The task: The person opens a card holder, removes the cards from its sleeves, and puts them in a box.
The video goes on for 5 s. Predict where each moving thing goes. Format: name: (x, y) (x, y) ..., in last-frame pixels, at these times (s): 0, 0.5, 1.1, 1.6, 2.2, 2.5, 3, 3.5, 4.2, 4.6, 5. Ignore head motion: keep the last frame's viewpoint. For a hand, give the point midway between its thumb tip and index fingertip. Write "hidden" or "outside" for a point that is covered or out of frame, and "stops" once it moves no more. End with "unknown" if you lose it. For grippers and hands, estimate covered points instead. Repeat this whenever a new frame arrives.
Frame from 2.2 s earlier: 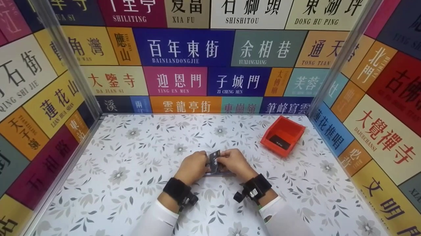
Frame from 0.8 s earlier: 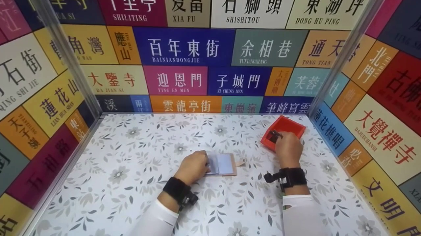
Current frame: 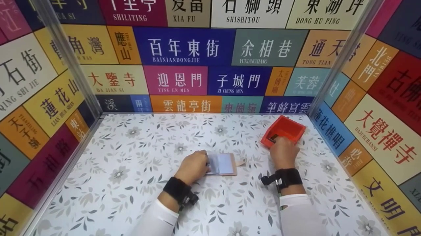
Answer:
right hand: (280, 141) (278, 141) (275, 141) (243, 141) (229, 156) (229, 156) (229, 157) (229, 155) (219, 163) (224, 159) (232, 151)

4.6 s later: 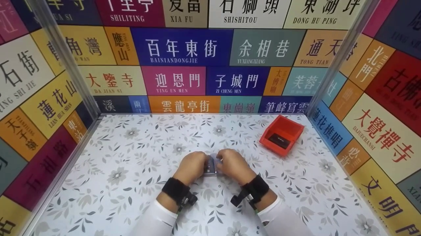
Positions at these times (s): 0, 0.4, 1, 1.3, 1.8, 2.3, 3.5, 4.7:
black VIP card: (209, 165) (209, 165) (209, 165) (209, 165) (209, 165) (211, 164) (211, 163) (223, 159)
right hand: (222, 159) (231, 151) (233, 155) (225, 157) (225, 160) (224, 157) (222, 156) (230, 153)

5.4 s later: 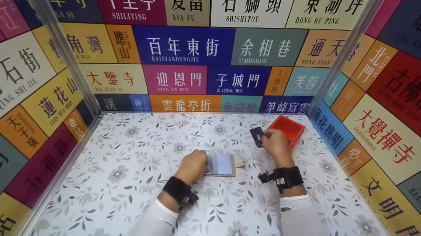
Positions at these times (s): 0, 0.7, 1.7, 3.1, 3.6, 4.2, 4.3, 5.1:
black VIP card: (259, 137) (274, 137) (275, 138) (280, 140) stops
right hand: (267, 132) (283, 133) (277, 142) (227, 157) (228, 158) (227, 156) (226, 155) (220, 162)

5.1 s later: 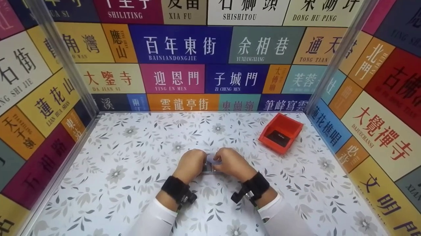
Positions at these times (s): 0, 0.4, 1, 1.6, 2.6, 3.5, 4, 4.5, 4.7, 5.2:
black VIP card: hidden (207, 162) (207, 162) (207, 162) (207, 162) (210, 162) (210, 161) (212, 160) (211, 160) (216, 157)
right hand: (218, 161) (227, 152) (232, 155) (224, 157) (225, 159) (221, 152) (219, 155) (220, 154) (217, 156) (222, 154)

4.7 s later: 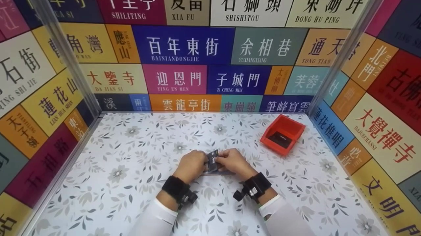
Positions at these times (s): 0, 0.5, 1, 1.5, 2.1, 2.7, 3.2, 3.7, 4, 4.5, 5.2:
black VIP card: (212, 161) (218, 157) (238, 143) (268, 133) (275, 137) (275, 137) (274, 137) (280, 140) stops
right hand: (219, 157) (224, 155) (245, 140) (275, 130) (285, 134) (280, 141) (275, 140) (249, 140) (231, 152) (227, 159) (230, 159)

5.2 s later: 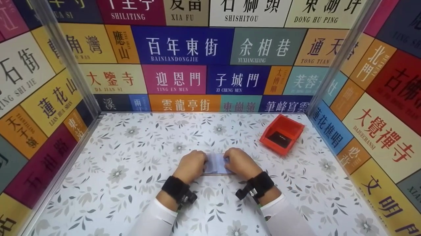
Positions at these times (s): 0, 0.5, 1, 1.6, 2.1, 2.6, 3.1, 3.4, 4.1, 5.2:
right hand: (229, 159) (229, 159) (227, 157) (217, 162) (223, 156) (233, 159) (223, 157) (222, 160) (222, 161) (220, 155)

